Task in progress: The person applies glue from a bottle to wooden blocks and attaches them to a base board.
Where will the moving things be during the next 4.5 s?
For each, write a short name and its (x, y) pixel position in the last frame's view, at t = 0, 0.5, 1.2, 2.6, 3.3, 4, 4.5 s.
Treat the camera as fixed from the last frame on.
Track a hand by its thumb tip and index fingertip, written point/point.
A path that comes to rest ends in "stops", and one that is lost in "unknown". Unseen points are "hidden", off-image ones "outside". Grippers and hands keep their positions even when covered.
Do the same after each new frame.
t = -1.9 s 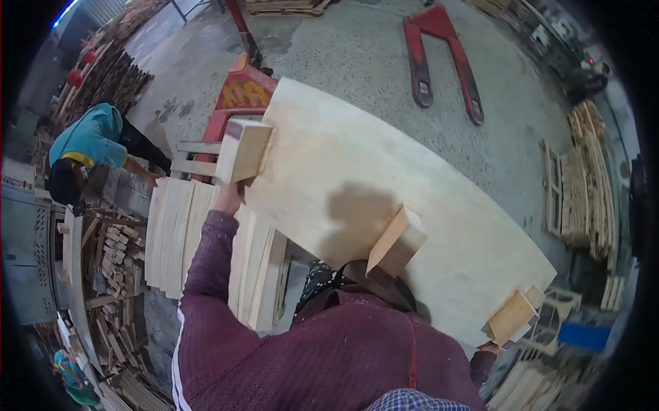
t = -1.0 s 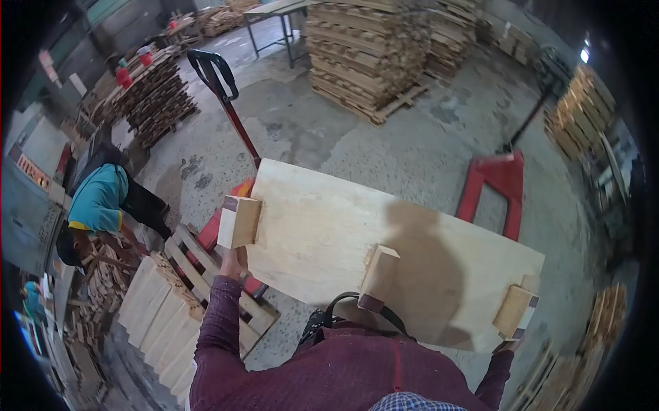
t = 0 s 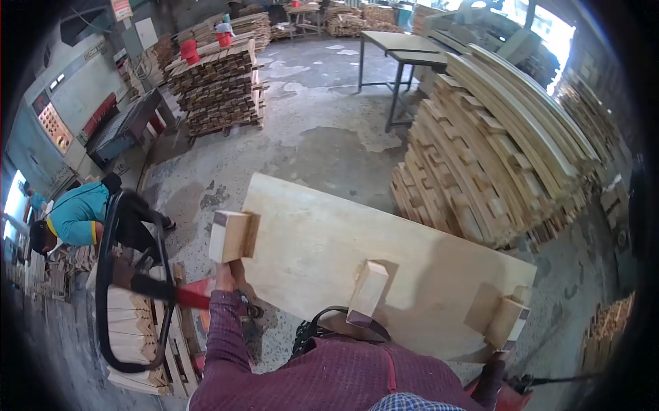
plywood board with wooden blocks: (379, 265) (334, 117) (306, 55) (297, 22) (268, 23) (232, 28) (209, 36)
left hand: (221, 252)/(225, 246) (217, 137)/(217, 138) (238, 79)/(237, 82) (265, 26)/(263, 28) (247, 28)/(246, 29) (219, 33)/(219, 35) (203, 41)/(204, 43)
right hand: (514, 337)/(509, 329) (458, 150)/(452, 148) (373, 51)/(370, 53) (339, 23)/(339, 24) (302, 19)/(301, 20) (256, 22)/(255, 23) (218, 30)/(217, 31)

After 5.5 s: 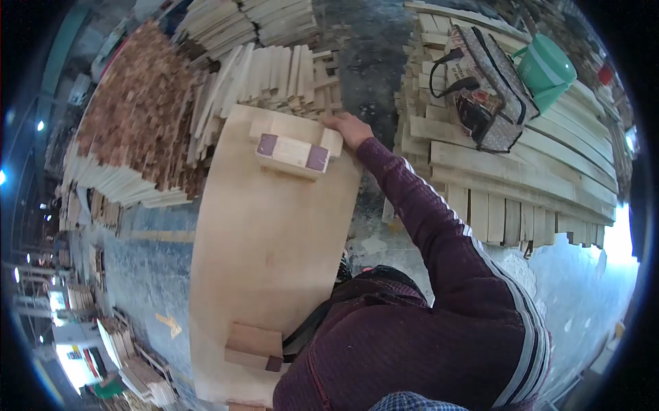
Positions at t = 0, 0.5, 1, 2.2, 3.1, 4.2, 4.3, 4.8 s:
plywood board with wooden blocks: (270, 262) (249, 88) outside outside outside outside outside outside
left hand: (208, 347)/(212, 341) (169, 195)/(175, 197) (199, 87)/(202, 92) outside outside outside outside outside
right hand: (325, 120)/(324, 120) outside/(334, 0) outside outside outside outside outside outside

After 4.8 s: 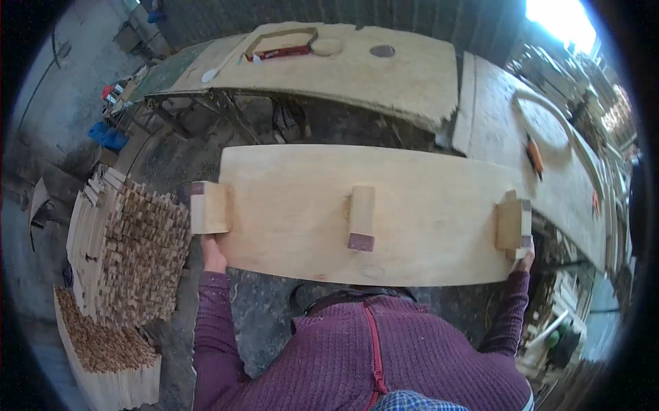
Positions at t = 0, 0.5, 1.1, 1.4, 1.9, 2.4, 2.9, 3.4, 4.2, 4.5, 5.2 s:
plywood board with wooden blocks: (371, 216) (396, 141) (403, 133) (395, 102) (384, 99) (384, 99) (384, 99) (384, 99) (384, 99) hidden hidden
small white glue bottle: (256, 60) (256, 60) (256, 60) (256, 60) (257, 59) (250, 13) outside (216, 8) (166, 144) (149, 114) (133, 95)
left hand: (207, 221)/(214, 215) (284, 113)/(292, 112) (302, 86)/(310, 87) (299, 87)/(307, 90) (260, 59)/(251, 55) (243, 12)/(250, 6) outside (207, 7)/(214, 7) (167, 136)/(167, 141) (147, 109)/(148, 111) (132, 111)/(133, 114)
right hand: (531, 238)/(525, 231) (527, 163)/(526, 163) (531, 153)/(529, 159) (533, 135)/(540, 133) (463, 133)/(469, 136) (407, 113)/(409, 119) (390, 99)/(400, 105) (356, 62)/(370, 66) (248, 25)/(250, 25) (156, 83)/(157, 75) (131, 94)/(131, 91)

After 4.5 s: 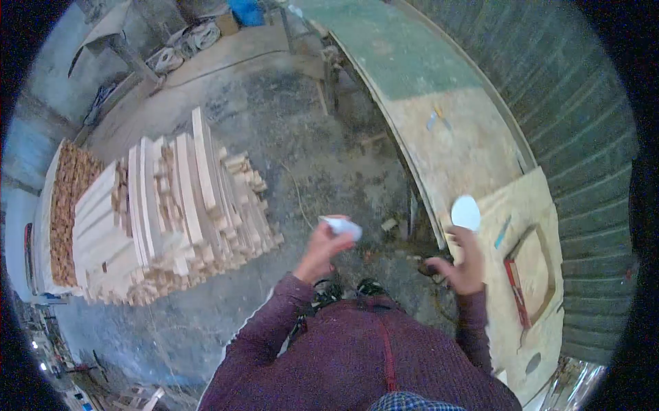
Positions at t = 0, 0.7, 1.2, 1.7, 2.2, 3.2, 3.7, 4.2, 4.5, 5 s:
small white glue bottle: (343, 227) (320, 37) (298, 18) outside outside (260, 37) (176, 45) (173, 31) (183, 33) (208, 39)
left hand: (352, 234)/(346, 219) (297, 73)/(294, 76) (236, 99)/(235, 102) (216, 42)/(214, 46) (231, 29)/(230, 32) outside outside outside outside outside
right hand: (432, 260)/(451, 230) (317, 34)/(322, 27) (292, 15)/(297, 11) outside outside (263, 31)/(258, 34) (181, 38)/(177, 40) (177, 26)/(175, 25) (186, 40)/(179, 41) (216, 30)/(205, 36)

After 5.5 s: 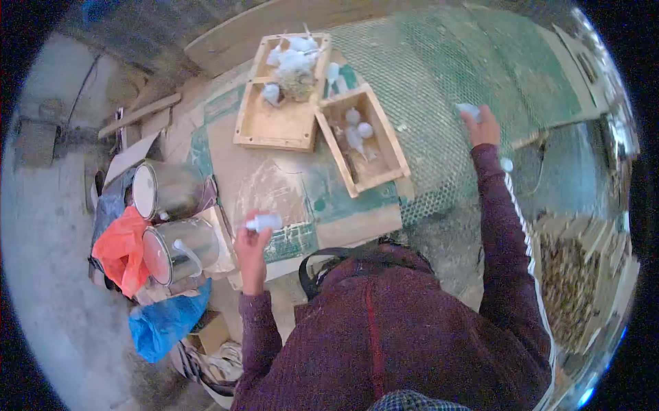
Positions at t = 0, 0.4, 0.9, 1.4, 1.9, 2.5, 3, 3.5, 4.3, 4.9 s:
small white glue bottle: (468, 111) (379, 38) (268, 117) stops
small white glue bottle: (265, 222) (259, 246) (252, 243) (328, 116) (239, 168) (241, 210) (266, 157) (363, 164) (396, 201) (436, 204)
wooden-handled awl: hidden hidden hidden (354, 140) (276, 141) (274, 183) (299, 139) (371, 137) stops
dark-handled knife: hidden hidden hidden hidden hidden hidden (376, 114) (420, 150) (444, 181) (468, 199)
left hand: (268, 229)/(256, 210) (261, 246)/(252, 235) (266, 234)/(259, 229) (342, 116)/(324, 108) (251, 140)/(231, 141) (259, 184)/(228, 179) (285, 135)/(265, 130) (378, 170)/(366, 152) (407, 208)/(401, 196) (439, 214)/(435, 197)
right hand: (461, 113)/(475, 109) (368, 41)/(382, 34) (344, 82)/(342, 72) (426, 106)/(424, 102) (407, 116)/(404, 109) (350, 146)/(353, 145) (373, 108)/(371, 111) (419, 147)/(409, 142) (445, 203)/(446, 208) (472, 208)/(477, 226)

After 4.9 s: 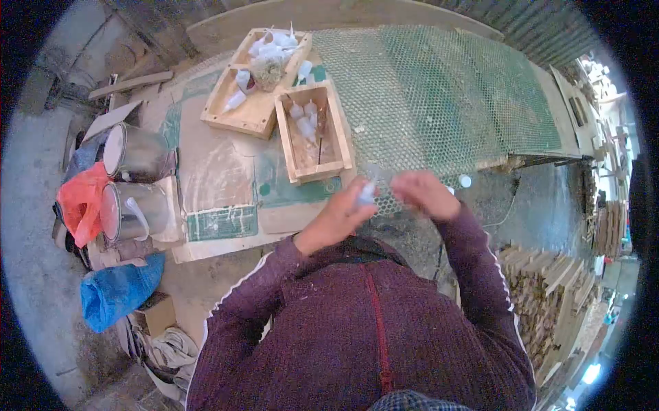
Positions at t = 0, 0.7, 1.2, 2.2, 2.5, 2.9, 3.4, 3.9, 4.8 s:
small white glue bottle: (367, 193) (331, 190) (327, 192) (320, 185) (321, 183) (322, 184) (321, 184) (311, 192) (300, 119)
dark-handled knife: (396, 188) (361, 182) (347, 181) (338, 178) (339, 180) (342, 184) (335, 176) (368, 168) (385, 135)
left hand: (369, 204)/(367, 186) (330, 174)/(338, 182) (327, 174)/(332, 190) (326, 173)/(330, 189) (328, 172)/(332, 189) (329, 170)/(333, 186) (327, 171)/(332, 187) (318, 193)/(320, 192) (290, 146)/(286, 135)
right hand: (399, 196)/(406, 218) (366, 194)/(372, 191) (357, 194)/(359, 187) (345, 188)/(347, 180) (346, 190)/(349, 178) (350, 191)/(353, 184) (343, 187)/(344, 179) (367, 180)/(373, 177) (369, 143)/(371, 142)

